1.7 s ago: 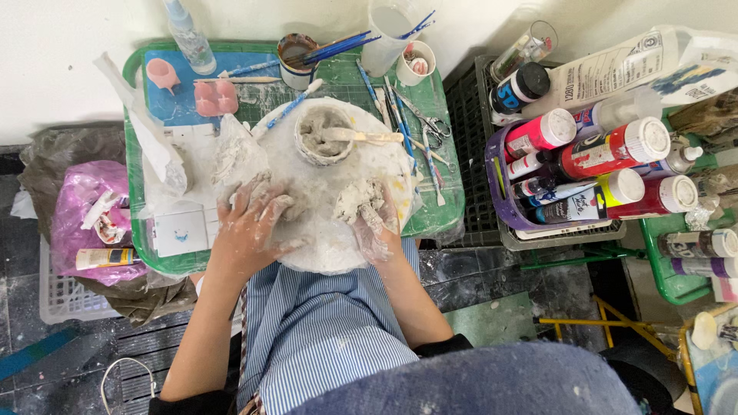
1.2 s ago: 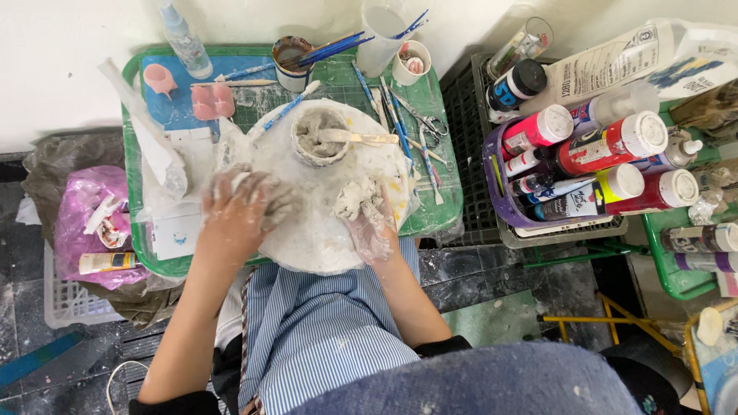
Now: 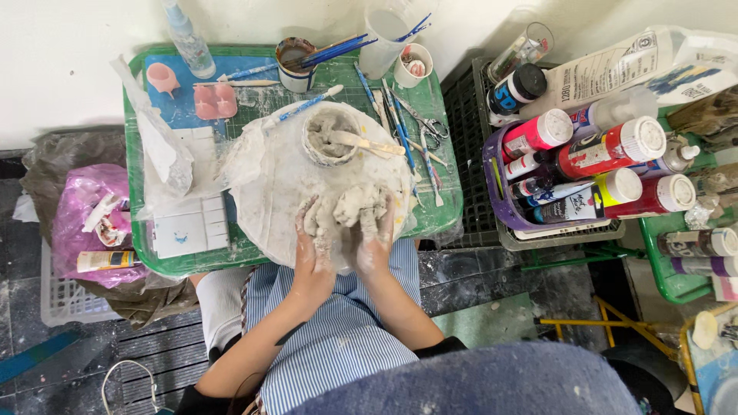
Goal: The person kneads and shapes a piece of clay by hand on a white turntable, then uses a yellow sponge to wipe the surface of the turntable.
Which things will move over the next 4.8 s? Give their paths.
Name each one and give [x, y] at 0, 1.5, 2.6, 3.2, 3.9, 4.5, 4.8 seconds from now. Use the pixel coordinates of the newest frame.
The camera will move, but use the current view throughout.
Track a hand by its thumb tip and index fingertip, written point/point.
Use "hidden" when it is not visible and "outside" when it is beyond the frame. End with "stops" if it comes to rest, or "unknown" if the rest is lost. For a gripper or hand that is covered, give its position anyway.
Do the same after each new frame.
lump of grey clay: [348, 207] [351, 229] [361, 239] [333, 220] [355, 223] [364, 217] [349, 226]
left hand: [327, 231]/[313, 202] [338, 249]/[333, 208] [359, 254]/[335, 219] [322, 226]/[317, 205] [340, 274]/[335, 224] [351, 254]/[337, 206] [353, 253]/[326, 199]
right hand: [364, 212]/[382, 189] [335, 261]/[352, 204] [370, 224]/[364, 218] [375, 250]/[370, 192] [335, 267]/[387, 176] [350, 224]/[377, 191] [369, 209]/[382, 190]

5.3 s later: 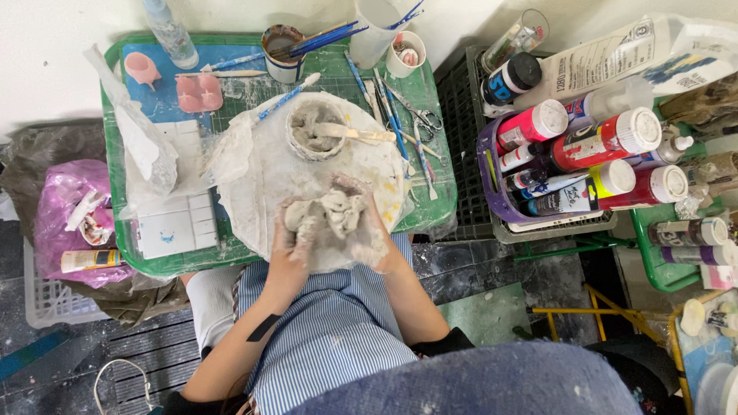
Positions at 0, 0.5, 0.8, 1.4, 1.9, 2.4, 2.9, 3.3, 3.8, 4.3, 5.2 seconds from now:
lump of grey clay: [329, 214] [329, 236] [334, 230] [339, 215] [372, 208] [372, 210] [318, 220] [323, 225] [339, 233] [338, 230] [356, 208]
left hand: [313, 228]/[296, 197] [339, 236]/[322, 217] [334, 235]/[320, 211] [290, 245]/[314, 199] [250, 261]/[290, 206] [324, 232]/[322, 195] [296, 203]/[284, 176] [310, 219]/[295, 183] [343, 230]/[333, 204] [335, 233]/[329, 225] [328, 267]/[330, 214]
right hand: [355, 246]/[351, 181] [336, 218]/[342, 210] [352, 223]/[362, 204] [361, 185]/[346, 170] [375, 200]/[370, 177] [374, 189]/[370, 185] [315, 251]/[335, 202] [320, 267]/[341, 191] [349, 225]/[352, 214] [353, 211]/[353, 215] [389, 204]/[349, 168]

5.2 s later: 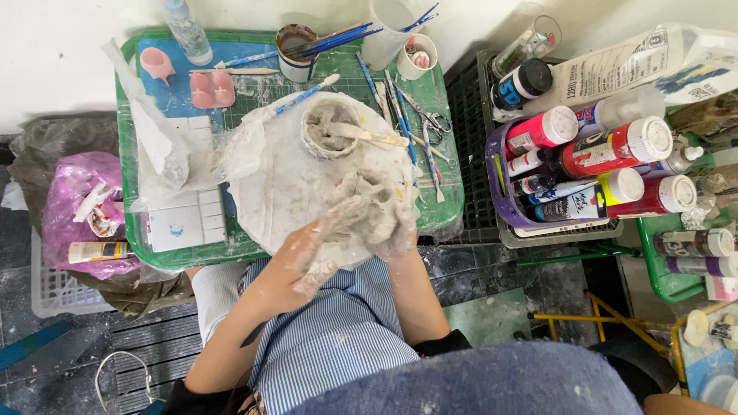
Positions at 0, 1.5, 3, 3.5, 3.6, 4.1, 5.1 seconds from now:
lump of grey clay: [367, 207] [357, 235] [386, 216] [381, 220] [339, 220] [309, 210] [338, 237]
left hand: [338, 265]/[342, 212] [351, 255]/[347, 230] [328, 244]/[316, 195] [337, 232]/[332, 197] [323, 222]/[313, 194] [314, 224]/[277, 207] [326, 227]/[322, 222]
right hand: [399, 205]/[361, 169] [395, 200]/[373, 188] [380, 215]/[380, 192] [360, 225]/[367, 199] [340, 259]/[345, 209] [359, 193]/[347, 170] [365, 226]/[360, 212]

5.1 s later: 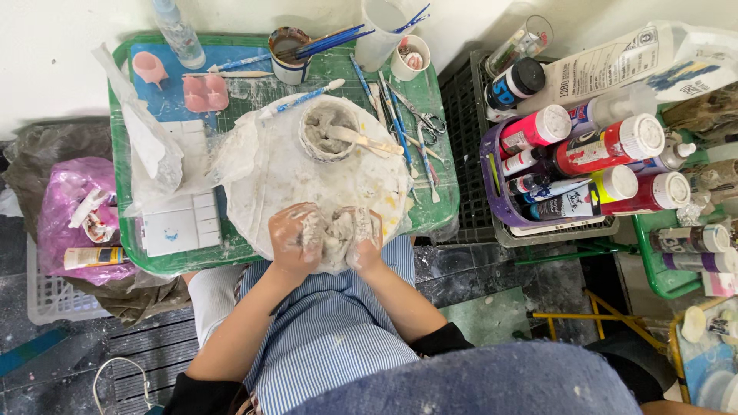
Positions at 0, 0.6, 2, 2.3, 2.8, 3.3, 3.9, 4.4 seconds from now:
lump of grey clay: [334, 236] [317, 200] [383, 202] [358, 219] [313, 230] [309, 221] [347, 228] [339, 226]
left hand: [321, 227]/[318, 222] [278, 226]/[263, 192] [310, 236]/[310, 214] [340, 247]/[326, 200] [301, 218]/[300, 195] [289, 216]/[273, 194] [364, 236]/[339, 231] [321, 217]/[315, 215]
right hand: [361, 225]/[356, 211] [379, 218]/[370, 165] [405, 201]/[394, 200] [396, 189]/[384, 181] [325, 255]/[325, 216] [361, 238]/[346, 191] [366, 207]/[372, 192] [364, 212]/[358, 195]

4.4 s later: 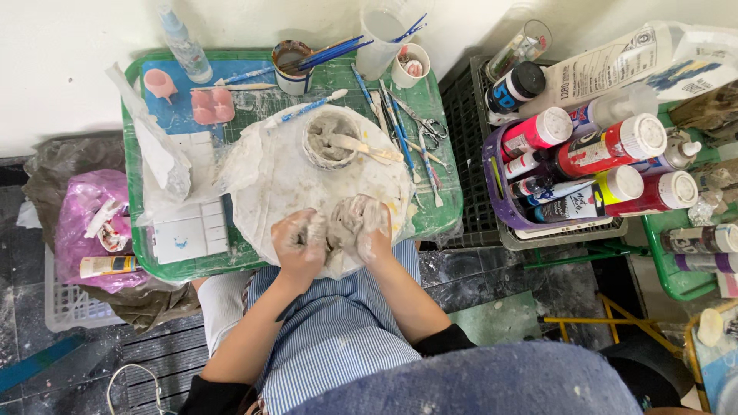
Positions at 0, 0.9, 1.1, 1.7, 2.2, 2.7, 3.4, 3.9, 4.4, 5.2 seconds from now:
lump of grey clay: [339, 228] [377, 204] [381, 212] [328, 233] [335, 236] [341, 233] [337, 215] [301, 223] [317, 232] [373, 211]
left hand: [320, 220]/[315, 217] [301, 250]/[273, 195] [328, 273]/[322, 208] [322, 241]/[301, 201] [340, 245]/[330, 214] [342, 236]/[336, 225] [336, 251]/[307, 187] [317, 231]/[286, 188] [290, 215]/[299, 210] [213, 238]/[202, 202]
right hand: [363, 215]/[358, 198] [372, 226]/[380, 172] [387, 224]/[374, 182] [336, 233]/[335, 217] [363, 222]/[355, 194] [344, 218]/[343, 214] [355, 218]/[359, 196] [348, 257]/[327, 228] [333, 236]/[344, 197] [387, 189]/[379, 185]

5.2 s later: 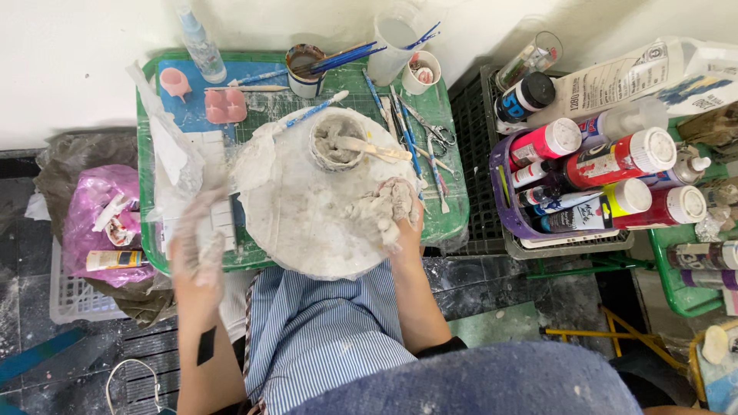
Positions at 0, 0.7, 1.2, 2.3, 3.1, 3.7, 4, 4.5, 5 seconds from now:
lump of grey clay: [379, 212] [321, 220] [344, 238] [350, 237] [336, 217] [380, 221] [345, 243] [339, 229] [371, 203]
left hand: [224, 233]/[214, 197] [334, 243]/[293, 198] [342, 241]/[322, 210] [346, 242]/[346, 240] [296, 212]/[315, 186] [307, 235]/[307, 199] [324, 229]/[329, 201] [319, 236]/[314, 204] [317, 226]/[311, 198]
right hand: [395, 191]/[386, 187] [364, 229]/[346, 188] [326, 262]/[351, 195] [372, 220]/[369, 208] [335, 231]/[376, 178] [387, 206]/[391, 191] [331, 259]/[355, 219] [335, 241]/[343, 207] [370, 207]/[390, 176]

